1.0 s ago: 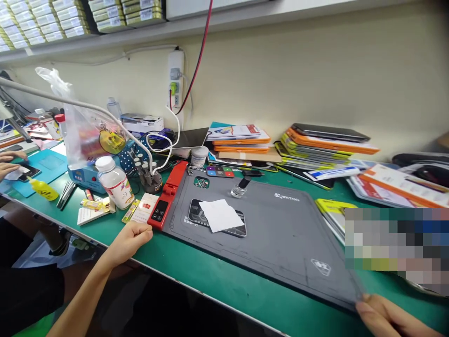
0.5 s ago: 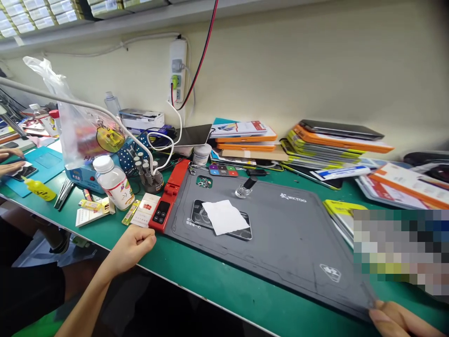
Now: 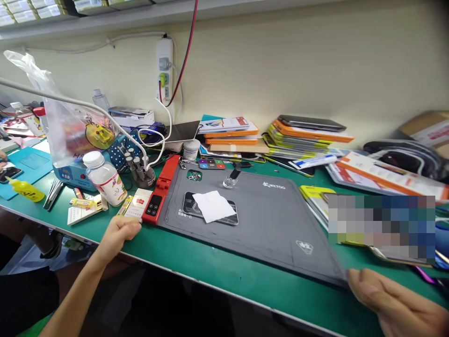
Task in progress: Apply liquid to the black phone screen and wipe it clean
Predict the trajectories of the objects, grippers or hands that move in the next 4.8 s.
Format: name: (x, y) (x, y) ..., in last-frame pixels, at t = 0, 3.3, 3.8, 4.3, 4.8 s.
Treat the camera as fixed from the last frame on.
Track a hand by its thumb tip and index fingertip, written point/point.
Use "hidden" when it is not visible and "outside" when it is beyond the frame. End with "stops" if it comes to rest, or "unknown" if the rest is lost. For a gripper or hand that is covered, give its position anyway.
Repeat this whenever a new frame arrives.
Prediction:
white cleaning wipe: (213, 206) (213, 206) (213, 206) (213, 206) (229, 209)
left hand: (139, 224)/(119, 236) outside outside (182, 243)/(174, 249) (199, 194)/(201, 196)

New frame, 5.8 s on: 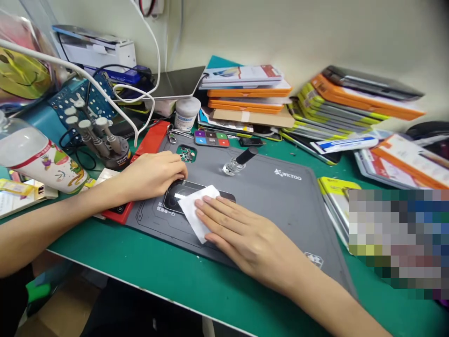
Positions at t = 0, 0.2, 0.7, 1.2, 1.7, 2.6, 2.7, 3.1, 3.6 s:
white cleaning wipe: (200, 210) (178, 195) (219, 210) (239, 205) (239, 211) (239, 211) (246, 204) (253, 198) (253, 198)
left hand: (178, 174)/(181, 179) (171, 168)/(180, 172) (166, 162)/(178, 165) (177, 173)/(186, 174) (180, 173)/(185, 176) (176, 175)/(180, 181) (172, 169)/(176, 179) (170, 165)/(175, 176) (172, 166)/(178, 174)
right hand: (209, 231)/(188, 211) (181, 216)/(170, 197) (222, 231)/(207, 211) (240, 214)/(231, 209) (227, 218)/(236, 201) (233, 213)/(242, 203) (242, 204)/(245, 200) (278, 192)/(259, 179) (235, 212)/(235, 195)

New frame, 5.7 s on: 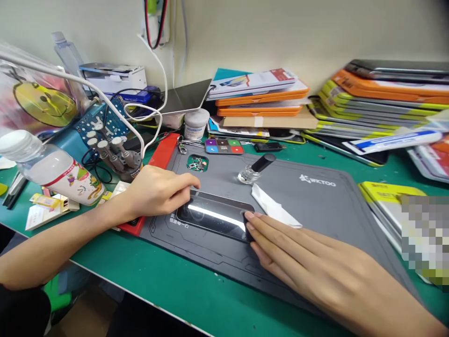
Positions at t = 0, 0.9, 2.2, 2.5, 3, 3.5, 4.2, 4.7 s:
white cleaning wipe: (274, 208) (274, 208) (269, 202) (271, 203) (250, 215) (256, 219) (266, 224) (267, 229)
left hand: (188, 186)/(193, 188) (189, 181)/(199, 182) (185, 178)/(194, 177) (185, 180)/(194, 178) (185, 180)/(195, 179) (185, 181)/(196, 178) (188, 177)/(199, 174) (187, 178)/(198, 176)

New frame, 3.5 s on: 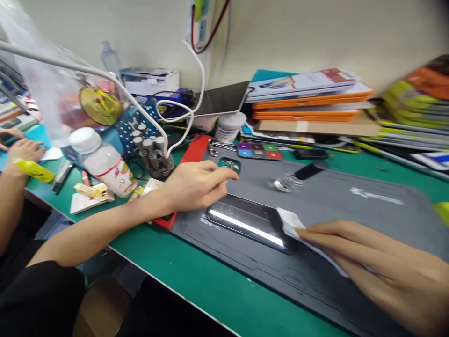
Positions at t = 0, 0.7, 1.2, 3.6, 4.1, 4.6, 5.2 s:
white cleaning wipe: (296, 227) (314, 235) (317, 241) hidden (293, 237) (305, 234) (295, 235)
left hand: (224, 181)/(234, 179) (226, 176)/(236, 174) (226, 178)/(235, 176) (226, 191)/(234, 191) (228, 188)/(236, 187) (226, 184)/(235, 183) (223, 184)/(224, 187)
right hand: (324, 246)/(288, 239) (331, 236)/(299, 235) (323, 233)/(295, 237) unknown

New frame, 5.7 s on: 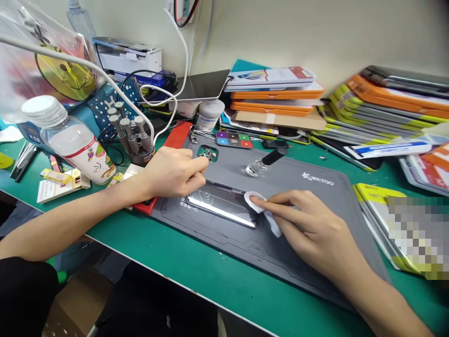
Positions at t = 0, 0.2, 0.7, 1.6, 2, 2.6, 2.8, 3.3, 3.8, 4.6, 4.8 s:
white cleaning wipe: (261, 209) (263, 205) (262, 209) (278, 223) (261, 221) (259, 221) (265, 218) (269, 218) (262, 217) stops
right hand: (273, 210)/(246, 202) (275, 206)/(250, 200) (276, 207)/(250, 203) (287, 215)/(259, 219) (276, 215)/(243, 216) (278, 217)/(247, 218) (284, 214)/(255, 218) (283, 213)/(258, 217) (278, 213)/(250, 217) (284, 208)/(260, 218) (282, 209)/(254, 217)

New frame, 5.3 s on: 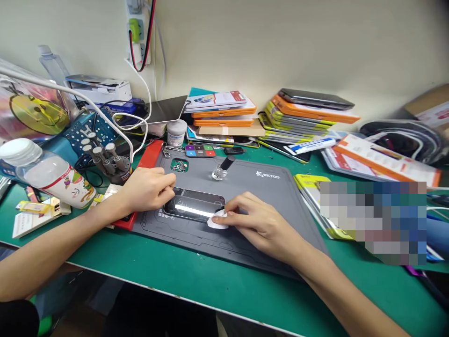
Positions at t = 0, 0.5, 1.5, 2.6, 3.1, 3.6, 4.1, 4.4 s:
white cleaning wipe: (219, 220) (206, 220) (234, 218) (223, 222) (229, 220) (224, 219) (228, 213) (217, 222)
right hand: (231, 215)/(212, 222) (223, 219)/(202, 221) (241, 212)/(225, 218) (239, 215)/(222, 221) (239, 218)/(222, 223) (242, 212)/(223, 219) (241, 210)/(224, 216) (232, 217)/(216, 223)

